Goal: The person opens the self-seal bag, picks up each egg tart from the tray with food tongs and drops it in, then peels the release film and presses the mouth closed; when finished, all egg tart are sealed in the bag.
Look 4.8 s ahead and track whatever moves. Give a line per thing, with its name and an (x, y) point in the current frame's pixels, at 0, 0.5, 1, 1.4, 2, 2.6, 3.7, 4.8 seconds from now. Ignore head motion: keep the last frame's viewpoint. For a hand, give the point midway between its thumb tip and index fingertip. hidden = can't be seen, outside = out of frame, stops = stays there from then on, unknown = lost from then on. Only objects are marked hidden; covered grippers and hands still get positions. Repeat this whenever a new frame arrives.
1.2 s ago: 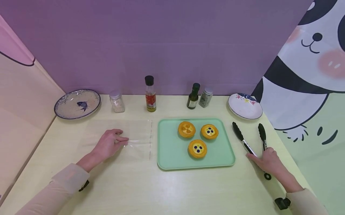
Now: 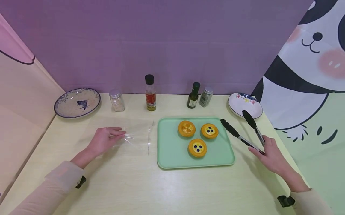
black-tipped metal tongs: (249, 135) (243, 137) (241, 140) (234, 142) (231, 139) (227, 131) (177, 123) (173, 128)
egg tart with blueberries: (209, 131) (209, 131) (209, 131) (209, 131) (211, 129) (205, 121) (152, 120) (152, 128)
right hand: (249, 141) (245, 143) (244, 145) (237, 146) (234, 144) (231, 137) (182, 125) (179, 128)

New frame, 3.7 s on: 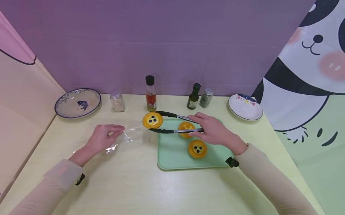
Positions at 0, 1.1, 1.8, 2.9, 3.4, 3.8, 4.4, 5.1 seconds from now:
black-tipped metal tongs: (177, 124) (173, 129) (170, 131) (145, 130) (138, 132) (134, 132) (129, 131) (127, 131)
egg tart with blueberries: (153, 121) (152, 129) (148, 132) (124, 131) (118, 134) (115, 134) (110, 129) (109, 129)
right hand: (182, 126) (179, 129) (175, 131) (151, 129) (144, 130) (141, 131) (135, 130) (131, 130)

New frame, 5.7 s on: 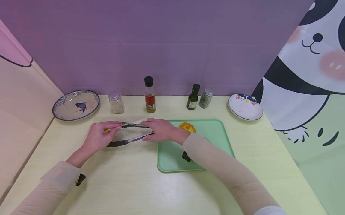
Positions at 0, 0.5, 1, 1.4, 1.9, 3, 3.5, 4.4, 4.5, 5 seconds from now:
black-tipped metal tongs: (130, 133) (149, 130) (177, 126) (197, 124) (216, 134) (220, 155) (220, 154) (185, 130) (183, 130) (168, 128)
egg tart with blueberries: (196, 151) (196, 151) (196, 151) (196, 151) (196, 151) (196, 151) (197, 149) (166, 128) (163, 128) (149, 128)
right hand: (137, 131) (156, 130) (183, 128) (201, 127) (220, 138) (225, 157) (224, 156) (192, 132) (189, 131) (173, 128)

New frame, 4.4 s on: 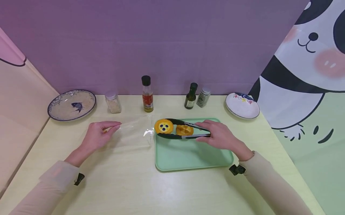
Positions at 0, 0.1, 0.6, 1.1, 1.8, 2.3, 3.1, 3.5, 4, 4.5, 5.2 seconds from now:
black-tipped metal tongs: (183, 130) (181, 130) (166, 127) (152, 130) (140, 132) (137, 132) (142, 132) (159, 133) (188, 128) (205, 129) (209, 133)
egg tart with blueberries: (164, 127) (161, 127) (147, 127) (132, 132) (121, 135) (119, 135) stops
right hand: (190, 131) (187, 130) (171, 127) (158, 129) (147, 130) (143, 130) (150, 129) (165, 132) (193, 130) (210, 131) (213, 136)

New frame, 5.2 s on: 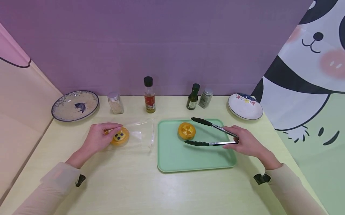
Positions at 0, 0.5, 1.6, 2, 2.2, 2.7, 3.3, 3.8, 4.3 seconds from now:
black-tipped metal tongs: (211, 134) (206, 135) (172, 132) (162, 131) (158, 131) (156, 130) (159, 131) (169, 132) (185, 132)
egg tart with yellow fruit pieces: (187, 131) (186, 131) (151, 132) (140, 132) (137, 133) (135, 132) (138, 133) stops
right hand: (215, 137) (211, 138) (178, 131) (168, 130) (165, 130) (162, 129) (165, 129) (174, 131) (190, 132)

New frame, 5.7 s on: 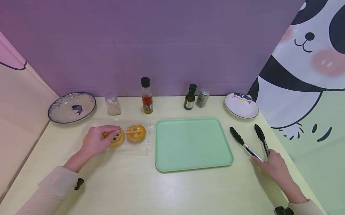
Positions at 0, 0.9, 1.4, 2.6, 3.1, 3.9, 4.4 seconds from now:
left hand: (116, 130) (115, 130) (115, 130) (114, 130) (113, 130) (120, 130) (133, 117)
right hand: (253, 153) (201, 133) (163, 143) (133, 153) (129, 147) (128, 153) (128, 157)

